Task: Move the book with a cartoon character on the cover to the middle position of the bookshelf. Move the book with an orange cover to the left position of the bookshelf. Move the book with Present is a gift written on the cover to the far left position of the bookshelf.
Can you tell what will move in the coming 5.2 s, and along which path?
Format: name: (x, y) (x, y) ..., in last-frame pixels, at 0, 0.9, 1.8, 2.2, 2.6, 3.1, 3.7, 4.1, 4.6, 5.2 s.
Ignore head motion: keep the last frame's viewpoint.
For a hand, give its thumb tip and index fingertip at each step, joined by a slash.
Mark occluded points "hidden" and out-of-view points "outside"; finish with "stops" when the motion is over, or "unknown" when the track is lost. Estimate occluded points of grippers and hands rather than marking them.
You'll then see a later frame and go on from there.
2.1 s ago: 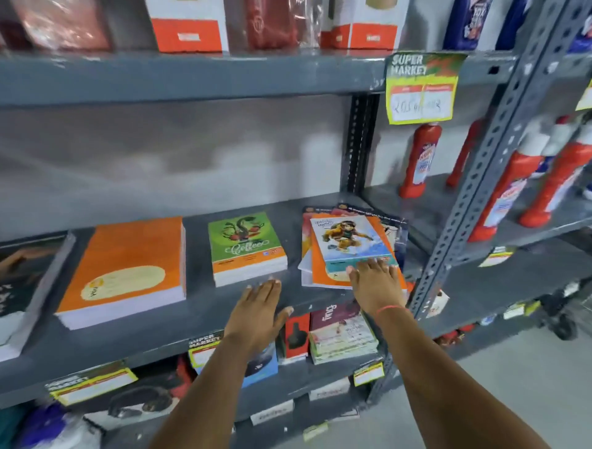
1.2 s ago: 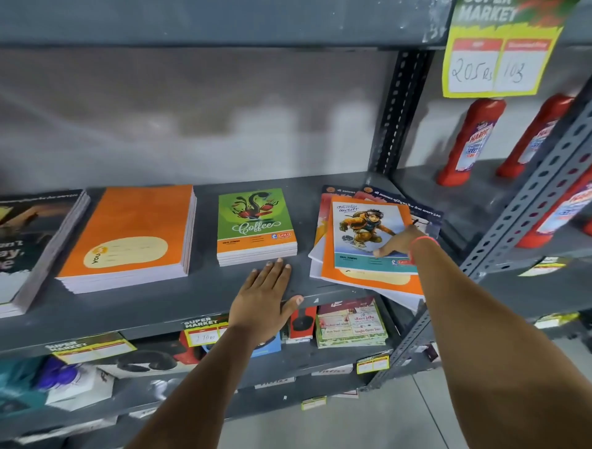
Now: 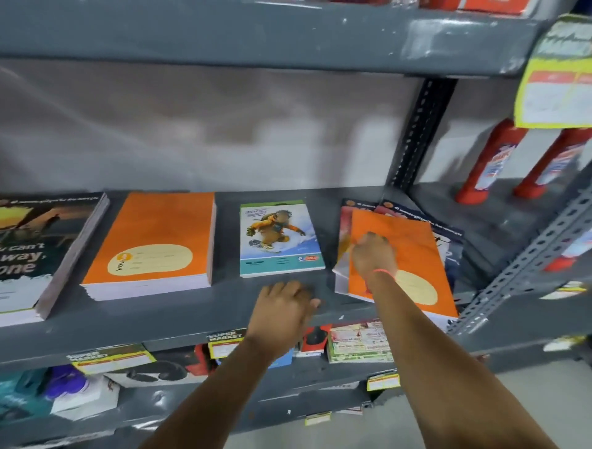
orange cover notebook: (402, 260) (411, 256) (148, 241) (153, 245) stops
"Present is a gift" notebook: (448, 244) (448, 244) (448, 244) (448, 244) (406, 249) (391, 253) (393, 244) (276, 192) (66, 231) (49, 254)
left hand: (314, 300)/(306, 307) (359, 269)/(365, 270) (87, 282)/(75, 289) (102, 258)/(107, 250) (331, 284)/(337, 300) (351, 271)/(347, 256) (357, 253)/(355, 253) (163, 237)/(171, 235) outside outside
right hand: (360, 244)/(361, 245) (451, 298)/(462, 294) (194, 266)/(197, 266) (224, 244)/(235, 243) (398, 278)/(400, 280) (441, 323)/(452, 320) (479, 300)/(470, 303) (314, 248)/(314, 243) (41, 288)/(18, 292) (23, 301)/(9, 312)

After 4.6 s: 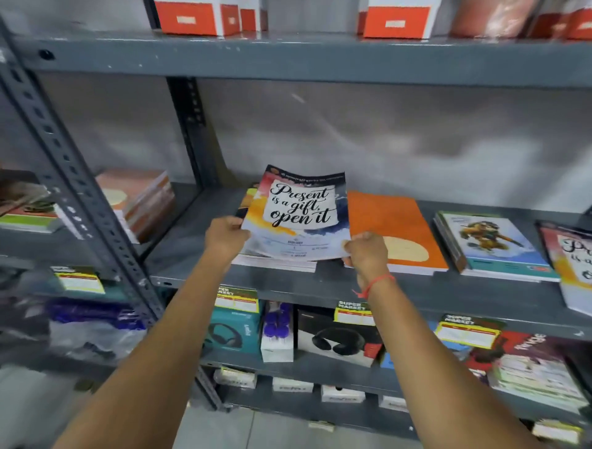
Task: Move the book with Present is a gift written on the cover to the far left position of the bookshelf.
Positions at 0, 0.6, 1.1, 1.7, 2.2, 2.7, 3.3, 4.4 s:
"Present is a gift" notebook: (298, 212) (280, 227) (266, 221) (266, 221) (266, 221) (266, 221) (266, 221) hidden
"Present is a gift" notebook: (574, 261) (574, 261) (574, 261) (574, 261) outside outside (375, 194) (275, 227)
left hand: (247, 234)/(248, 227) (227, 246)/(230, 247) (282, 227)/(277, 222) outside outside/(580, 297) outside/(584, 268) (328, 235)/(336, 227) (215, 233)/(220, 229)
right hand: (346, 246)/(349, 244) (313, 254)/(314, 260) (374, 235)/(368, 236) outside outside outside (433, 246)/(443, 243) (316, 240)/(324, 235)

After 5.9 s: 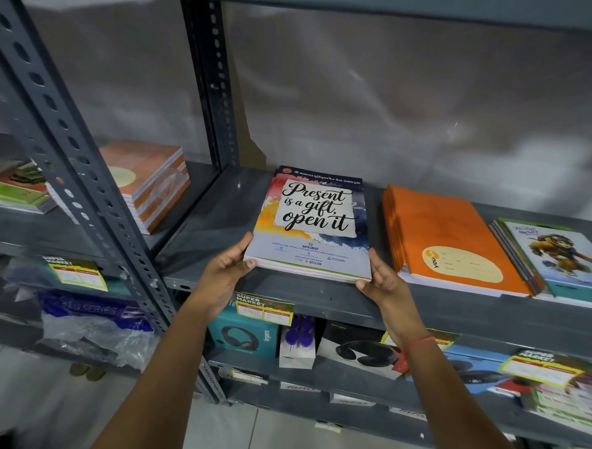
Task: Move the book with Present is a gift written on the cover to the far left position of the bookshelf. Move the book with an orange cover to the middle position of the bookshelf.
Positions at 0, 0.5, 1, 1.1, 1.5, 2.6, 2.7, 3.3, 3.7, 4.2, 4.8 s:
left hand: (254, 266)/(252, 239) (255, 262)/(252, 235) (256, 255)/(250, 236) (256, 254)/(249, 236) (253, 254)/(247, 238) (250, 249)/(246, 237) (250, 249)/(246, 237) (324, 244)/(314, 215) (415, 260)/(405, 250) (424, 274)/(407, 250) (421, 270)/(405, 250)
right hand: (354, 283)/(366, 249) (356, 279)/(367, 249) (353, 276)/(365, 250) (354, 274)/(365, 250) (355, 272)/(366, 252) (357, 269)/(368, 254) (356, 270)/(366, 255) (458, 271)/(453, 256) (528, 270)/(510, 265) (516, 292)/(513, 265) (512, 287)/(512, 264)

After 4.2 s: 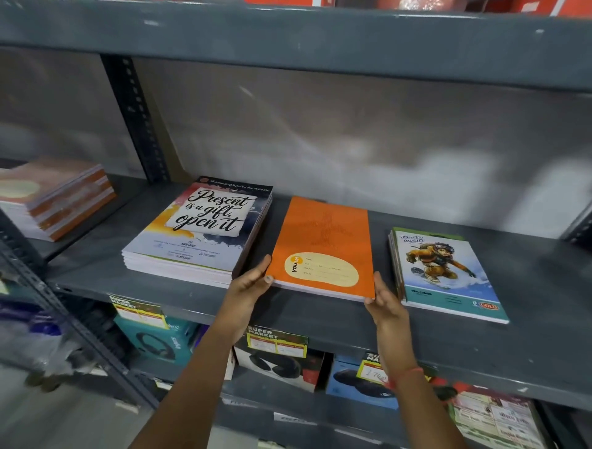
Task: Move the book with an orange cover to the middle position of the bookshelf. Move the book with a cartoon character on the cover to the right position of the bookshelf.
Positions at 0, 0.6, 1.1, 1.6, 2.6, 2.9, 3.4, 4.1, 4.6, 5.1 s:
cartoon character notebook: (445, 272) (445, 272) (445, 272) (445, 272) (445, 272) (445, 272) (437, 269) (433, 268) (434, 266) (433, 263)
left hand: (275, 278)/(271, 256) (274, 274)/(271, 256) (272, 272)/(269, 260) (272, 269)/(269, 259) (271, 272)/(265, 251) (404, 302)/(395, 270) (419, 291)/(403, 273) (420, 303)/(409, 282) (414, 296)/(405, 283) (410, 293)/(404, 280)
right hand: (364, 296)/(372, 271) (361, 292)/(370, 270) (362, 288)/(370, 272) (361, 291)/(370, 274) (383, 292)/(383, 274) (522, 302)/(523, 290) (493, 304)/(490, 283) (496, 317)/(494, 290) (496, 314)/(495, 291) (499, 313)/(496, 292)

